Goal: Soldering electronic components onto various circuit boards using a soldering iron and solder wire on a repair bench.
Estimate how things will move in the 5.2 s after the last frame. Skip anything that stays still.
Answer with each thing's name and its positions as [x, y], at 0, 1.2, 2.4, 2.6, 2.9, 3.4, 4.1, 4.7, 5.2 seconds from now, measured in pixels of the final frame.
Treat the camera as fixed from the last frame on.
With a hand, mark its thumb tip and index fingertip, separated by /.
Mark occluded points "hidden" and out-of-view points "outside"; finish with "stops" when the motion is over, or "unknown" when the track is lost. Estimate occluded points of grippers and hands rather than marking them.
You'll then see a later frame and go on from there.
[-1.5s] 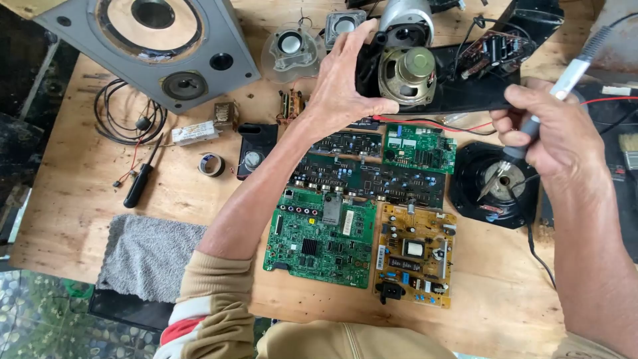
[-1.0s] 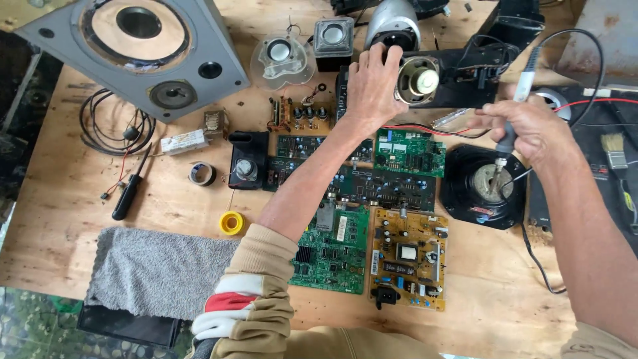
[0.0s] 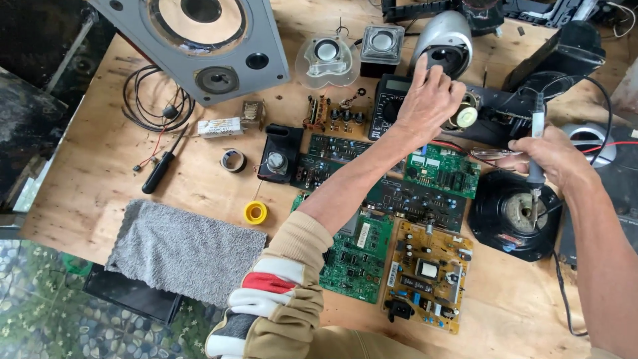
grey and white soldering iron: [537, 142] [595, 218] [576, 273] [564, 274] [528, 279] [527, 274] [549, 269] [476, 178] [434, 186]
yellow solder wire spool: [255, 212] [255, 212] [255, 212] [255, 212] [255, 212] [244, 216] [228, 221] [353, 183] [357, 189]
black speaker panel with driver and wiring: [486, 118] [478, 135] stops
left hand: [432, 112]/[451, 89] [408, 205]/[417, 159] [346, 185]/[341, 164] [318, 175]/[313, 155] [352, 201]/[350, 187] [302, 199]/[240, 161] [239, 216]/[225, 209] [360, 195]/[362, 168] [366, 203]/[368, 174]
right hand: [509, 146]/[516, 148] [586, 185]/[555, 175] [566, 260]/[561, 255] [557, 263]/[556, 256] [509, 253]/[512, 249] [509, 252]/[515, 246] [532, 254]/[535, 248] [439, 167]/[445, 164] [398, 177]/[400, 170]

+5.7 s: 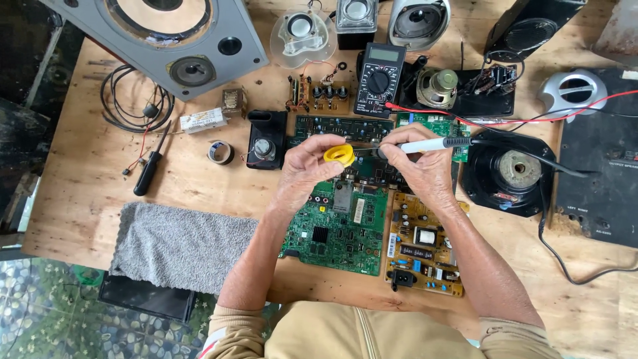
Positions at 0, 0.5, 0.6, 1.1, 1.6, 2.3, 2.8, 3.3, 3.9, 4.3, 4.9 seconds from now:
grey and white soldering iron: [419, 147] [435, 144] [453, 139] [420, 143] [413, 146] [406, 149] stops
yellow solder wire spool: [339, 156] [336, 154] [330, 162] [314, 163] [308, 165] stops
left hand: [345, 168]/[343, 139] [339, 168]/[337, 146] [337, 177]/[333, 155] [322, 174]/[318, 152] [315, 177]/[310, 150] [315, 179]/[311, 149] [317, 179]/[315, 151] [317, 180]/[315, 152] stops
right hand: [381, 144]/[381, 143] [400, 137]/[399, 136] [418, 133]/[415, 135] [388, 149]/[392, 142] [383, 151]/[385, 145] [378, 153]/[381, 147] [374, 155]/[378, 149] [374, 157]/[378, 150] [373, 157]/[376, 152] [373, 157]/[377, 150] [379, 153]/[382, 149]

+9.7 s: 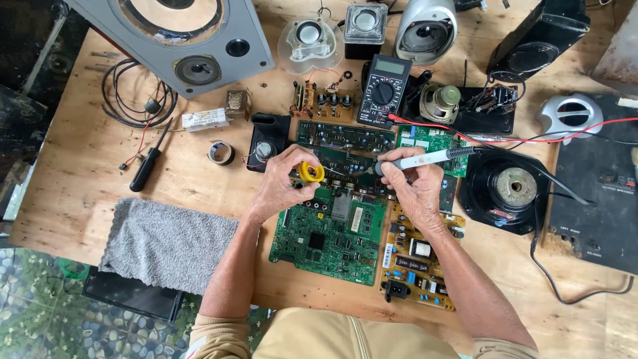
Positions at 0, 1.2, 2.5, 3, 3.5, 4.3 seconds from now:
yellow solder wire spool: [311, 173] [316, 174] [316, 174] [313, 175] [320, 176] [327, 181]
left hand: [317, 182]/[317, 166] [318, 185]/[322, 170] [319, 186]/[321, 170] [317, 186]/[318, 170] [325, 187]/[326, 172] [330, 193]/[334, 176]

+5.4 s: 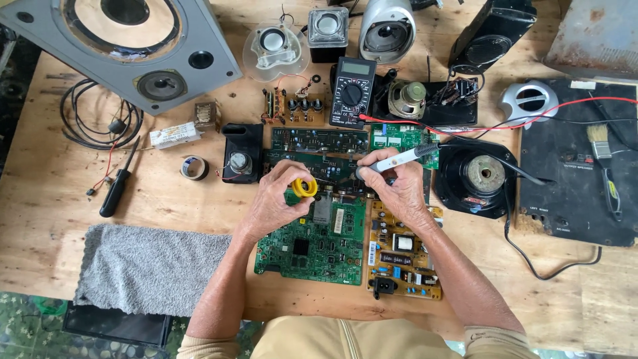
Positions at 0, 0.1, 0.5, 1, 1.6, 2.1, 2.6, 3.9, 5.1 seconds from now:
grey and white soldering iron: [389, 164] [390, 163] [389, 163] [390, 163] [390, 164] [390, 164] [390, 164] [424, 157] [449, 172]
yellow solder wire spool: [305, 186] [305, 187] [304, 187] [304, 188] [304, 189] [301, 188] [301, 189] [307, 188] [357, 204]
left hand: [308, 198]/[309, 182] [308, 198]/[309, 182] [308, 198]/[309, 183] [308, 199]/[309, 183] [308, 200]/[310, 185] [304, 199]/[306, 184] [305, 200]/[306, 185] [311, 200]/[312, 184] [358, 214]/[364, 200]
right hand: [362, 166]/[366, 160] [362, 167]/[366, 161] [362, 166]/[366, 160] [362, 167]/[365, 160] [362, 169]/[366, 163] [362, 169]/[366, 163] [360, 169]/[365, 163] [386, 162]/[390, 157] [417, 178]/[422, 170]

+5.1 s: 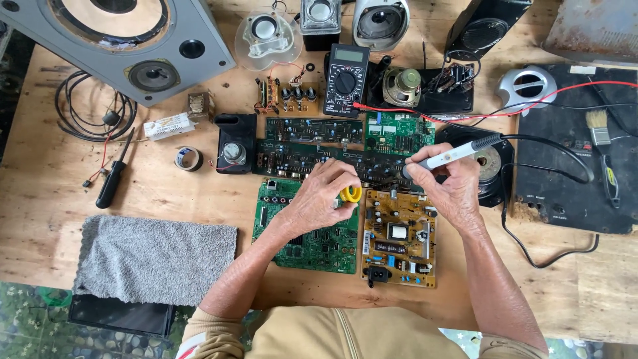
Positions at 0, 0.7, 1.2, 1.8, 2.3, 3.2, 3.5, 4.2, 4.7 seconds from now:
grey and white soldering iron: [441, 160] [408, 155] [406, 155] [403, 157] [403, 157] [400, 159] [409, 157] [434, 123] [398, 134]
yellow solder wire spool: [350, 193] [346, 193] [343, 188] [343, 187] [341, 186] [335, 184] [332, 182] [308, 163] [302, 163]
left hand: [351, 203]/[356, 189] [347, 202]/[351, 188] [344, 199]/[351, 185] [344, 198]/[349, 184] [343, 197]/[347, 182] [337, 196]/[341, 182] [335, 190]/[338, 178] [316, 175]/[311, 161] [309, 174]/[306, 155]
right hand: [408, 166]/[414, 157] [382, 168]/[383, 160] [382, 169]/[381, 164] [383, 170]/[383, 164] [383, 171]/[382, 165] [379, 171]/[377, 163] [382, 170]/[382, 162] [396, 129]/[402, 122] [367, 140]/[371, 132]

